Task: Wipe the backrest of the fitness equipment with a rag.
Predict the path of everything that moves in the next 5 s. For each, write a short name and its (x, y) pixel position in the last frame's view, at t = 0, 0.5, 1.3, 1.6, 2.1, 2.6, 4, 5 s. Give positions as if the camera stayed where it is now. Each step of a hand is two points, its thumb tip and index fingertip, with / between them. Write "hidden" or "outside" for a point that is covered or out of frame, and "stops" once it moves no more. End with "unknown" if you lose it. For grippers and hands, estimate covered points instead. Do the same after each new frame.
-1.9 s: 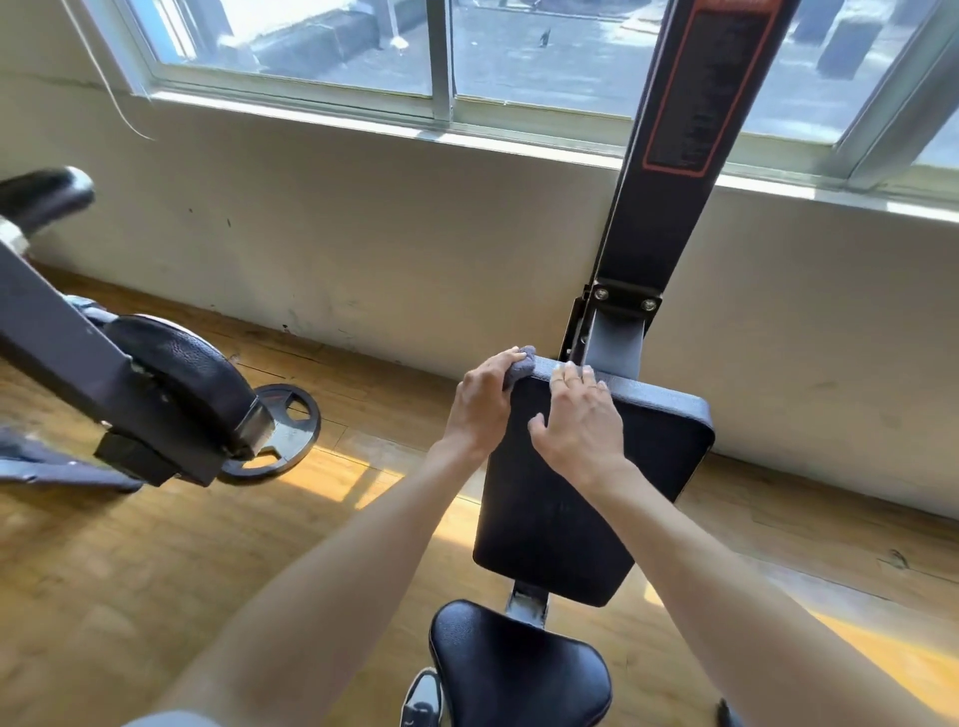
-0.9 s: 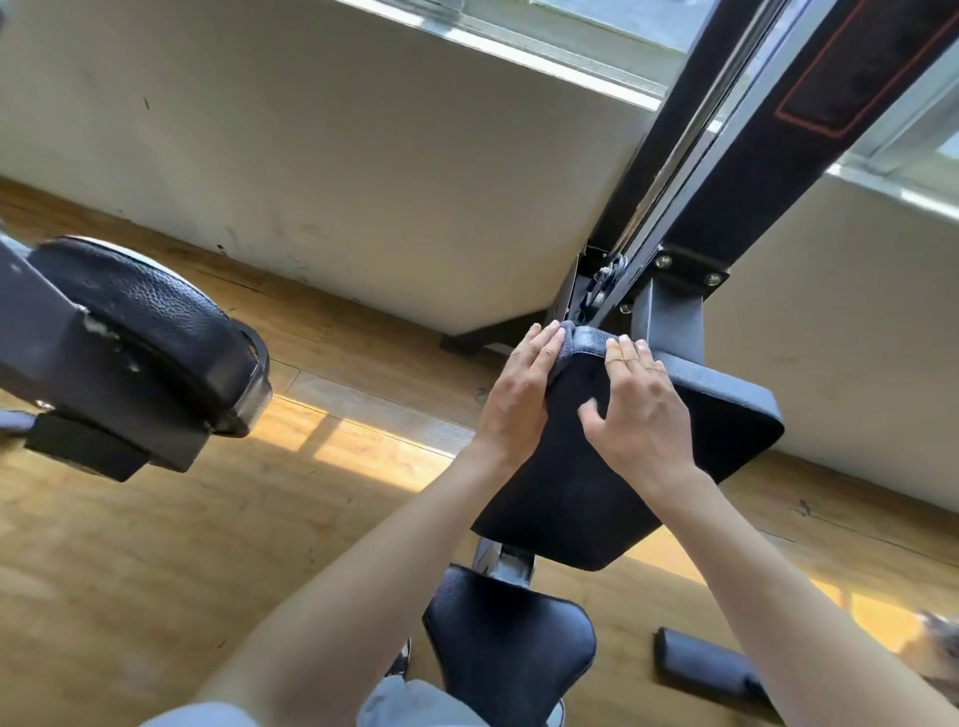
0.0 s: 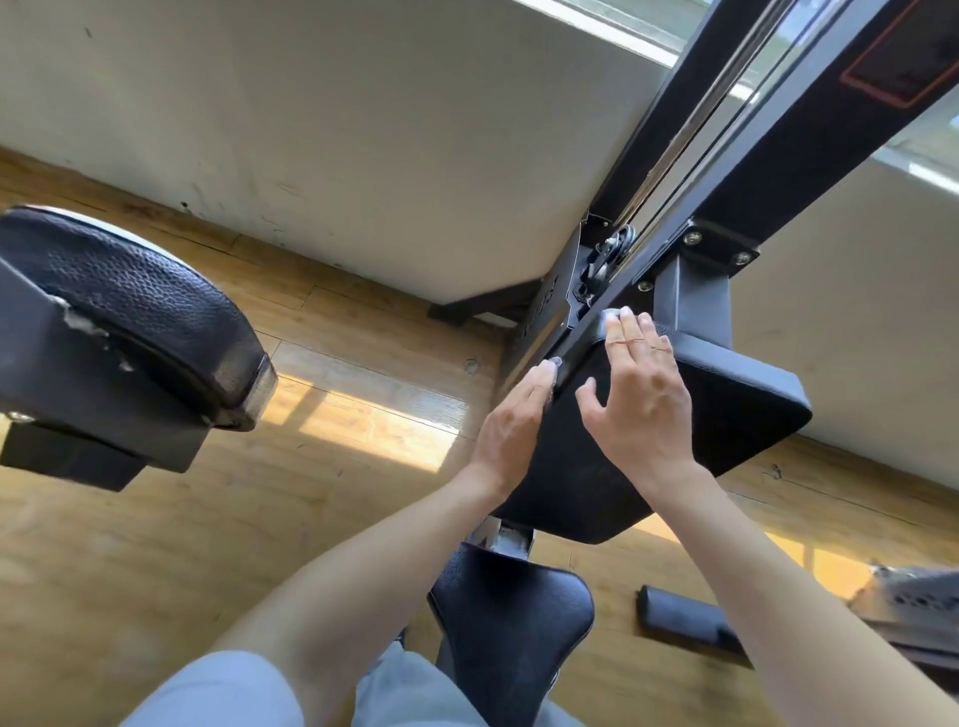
small dark gray rag: (556, 370) (537, 398) (510, 437) (490, 466) (475, 489) hidden hidden (529, 407)
left hand: (539, 414)/(549, 364) (527, 435)/(534, 387) (496, 484)/(503, 438) (467, 511)/(484, 464) (458, 511)/(469, 479) (481, 480)/(487, 477) (619, 322)/(645, 282) (527, 430)/(525, 398)
right hand: (594, 379)/(622, 317) (594, 376)/(623, 316) (592, 373)/(620, 315) (588, 376)/(620, 315) (585, 378)/(619, 315) (586, 380)/(620, 315) (604, 375)/(640, 309) (580, 382)/(614, 318)

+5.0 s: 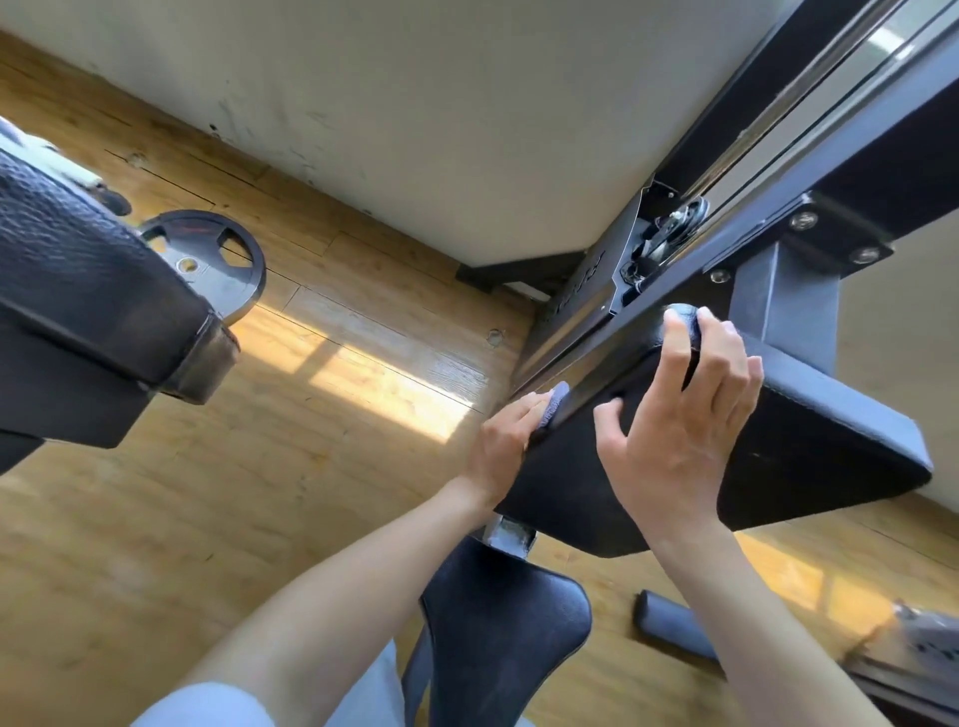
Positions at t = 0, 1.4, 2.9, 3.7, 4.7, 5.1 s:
small dark gray rag: (551, 405) hidden (761, 448) (845, 406) (882, 454) (894, 437)
left hand: (546, 431)/(549, 395) (507, 470)/(516, 444) (740, 442)/(820, 391) (835, 426)/(837, 333) (838, 521)/(898, 399) (830, 502)/(893, 399)
right hand: (622, 392)/(681, 318) (612, 381)/(681, 321) (752, 443)/(821, 379) (894, 426)/(931, 388) (864, 450)/(889, 419) (894, 473)/(909, 439)

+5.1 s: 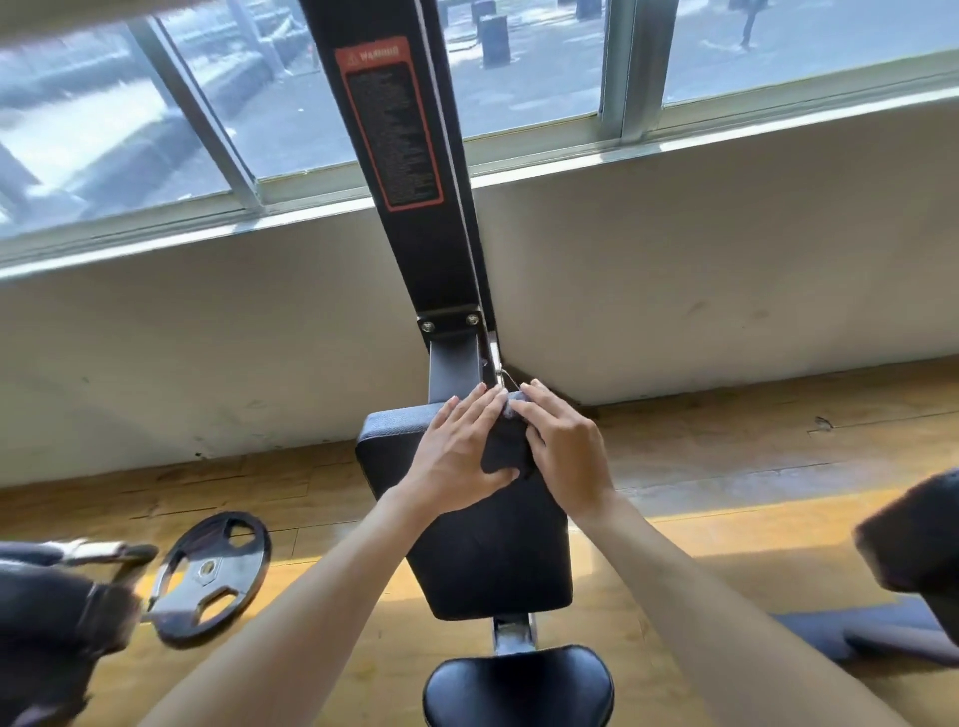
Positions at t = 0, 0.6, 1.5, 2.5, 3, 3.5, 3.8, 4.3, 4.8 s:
small dark gray rag: (514, 406) (522, 407) (541, 431) (558, 476) hidden hidden hidden hidden hidden
left hand: (517, 465)/(503, 386) (514, 459)/(502, 384) (540, 455)/(531, 389) (550, 483)/(529, 392) (553, 485)/(525, 393) (581, 463)/(528, 393) (580, 442)/(531, 377) (582, 441)/(532, 377) (575, 437)/(533, 378)
right hand: (537, 424)/(518, 403) (508, 413)/(518, 384) (551, 441)/(563, 402) (566, 488)/(565, 443) (571, 498)/(567, 453) (565, 501)/(567, 463) (571, 515)/(569, 474) (579, 554)/(569, 512) (589, 589)/(572, 542)

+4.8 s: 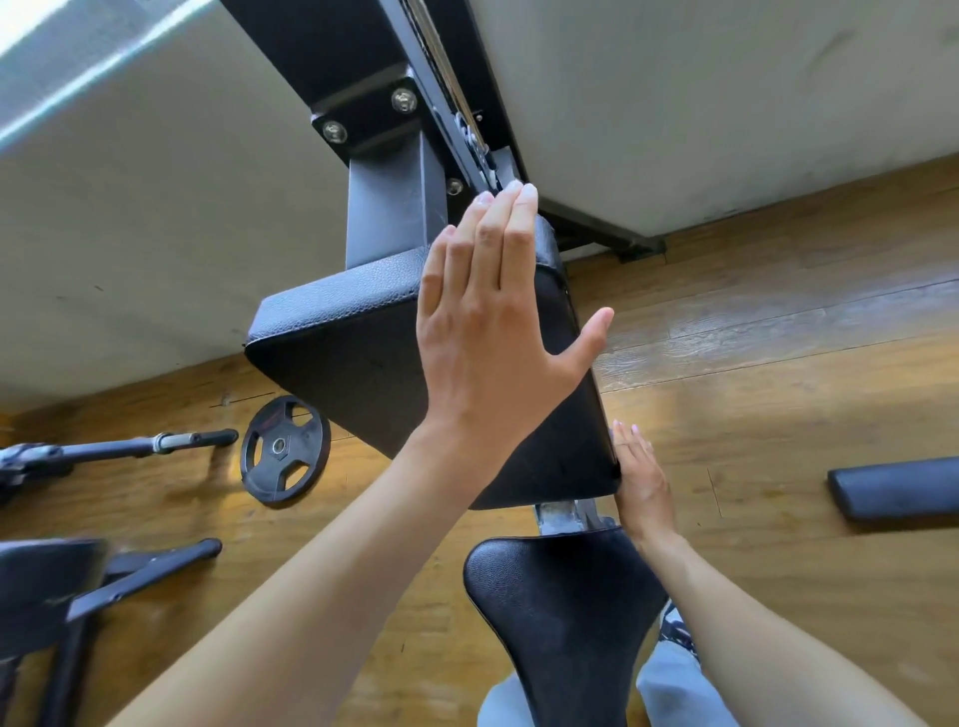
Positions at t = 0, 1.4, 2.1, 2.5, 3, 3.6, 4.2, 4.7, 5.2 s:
small dark gray rag: hidden (621, 473) (619, 445) (610, 417) (597, 371) (567, 275) hidden hidden hidden
left hand: (604, 298)/(514, 194) (591, 296)/(514, 203) (589, 296)/(519, 205) (587, 299)/(519, 208) (570, 288)/(523, 207) (528, 299)/(527, 215) (527, 297)/(527, 214) (527, 303)/(528, 212) (535, 302)/(530, 212)
right hand: (644, 478)/(622, 424) (635, 493)/(627, 455) (619, 455)/(612, 414) (615, 420)/(596, 371) (592, 360)/(578, 316) (569, 275)/(563, 208) (579, 291)/(579, 239) (601, 367)/(598, 318) (622, 441)/(608, 390)

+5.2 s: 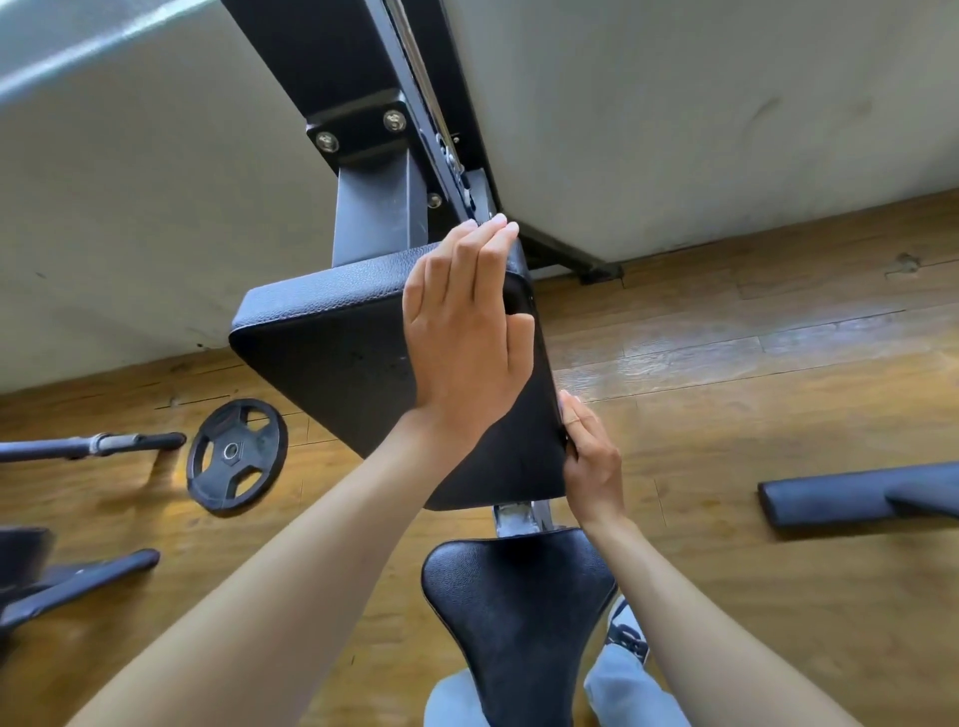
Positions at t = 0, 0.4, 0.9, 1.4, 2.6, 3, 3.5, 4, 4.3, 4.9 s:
small dark gray rag: hidden hidden hidden (579, 482) (561, 383) (547, 305) (481, 287) (374, 327) (262, 380) (370, 320)
left hand: (505, 305)/(504, 228) (509, 307)/(505, 232) (507, 308)/(504, 232) (506, 310)/(502, 234) (508, 310)/(504, 236) (499, 314)/(494, 224) (362, 362)/(291, 276) (309, 388)/(235, 309) (297, 383)/(246, 315) (286, 405)/(237, 316)
right hand: (577, 443)/(566, 396) (575, 470)/(569, 432) (581, 480)/(575, 447) (586, 495)/(577, 461) (561, 376)/(549, 335) (550, 300)/(536, 243) (489, 302)/(496, 224) (369, 330)/(392, 279) (273, 364)/(251, 315) (407, 337)/(373, 279)

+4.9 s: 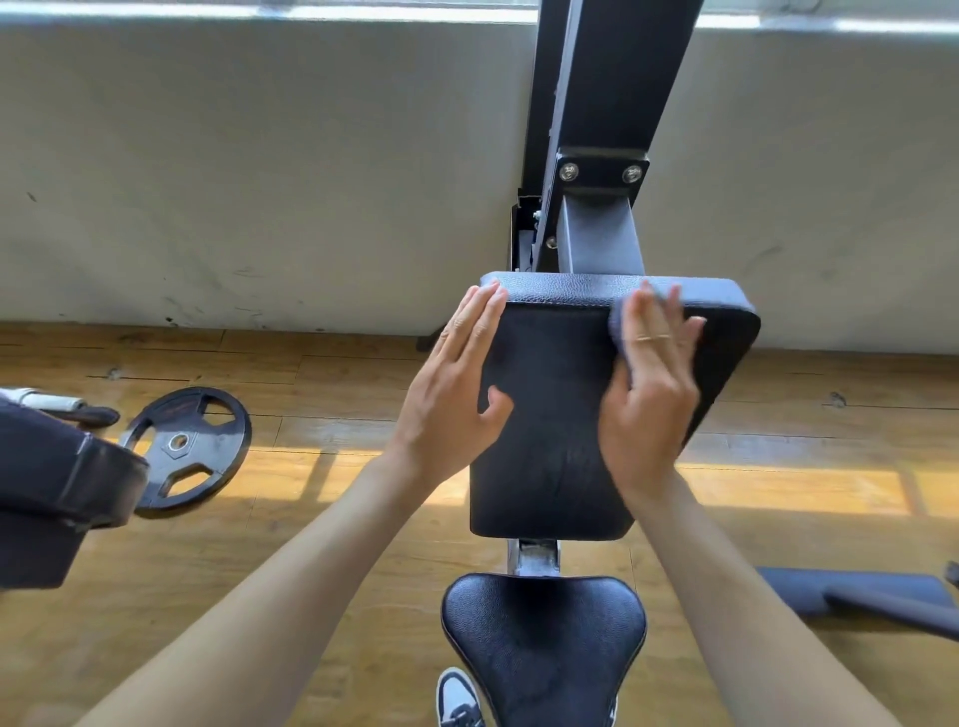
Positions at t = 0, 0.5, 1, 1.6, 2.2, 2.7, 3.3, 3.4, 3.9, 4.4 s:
small dark gray rag: (617, 325) (492, 336) (504, 341) (518, 348) (527, 388) (529, 374) (528, 354) (575, 358) (554, 367) (559, 365)
left hand: (486, 385)/(489, 292) (471, 382)/(482, 286) (556, 377)/(521, 298) (495, 380)/(502, 311) (524, 411)/(493, 358) (527, 400)/(493, 340) (531, 385)/(483, 336) (579, 390)/(538, 340) (538, 412)/(524, 342) (528, 414)/(539, 343)
right hand: (647, 348)/(647, 291) (506, 347)/(511, 289) (536, 324)/(535, 270) (551, 291)/(528, 259) (568, 345)/(551, 278) (592, 344)/(572, 283) (648, 320)/(626, 272) (661, 315)/(638, 269) (658, 316)/(636, 278) (662, 316)/(631, 279)

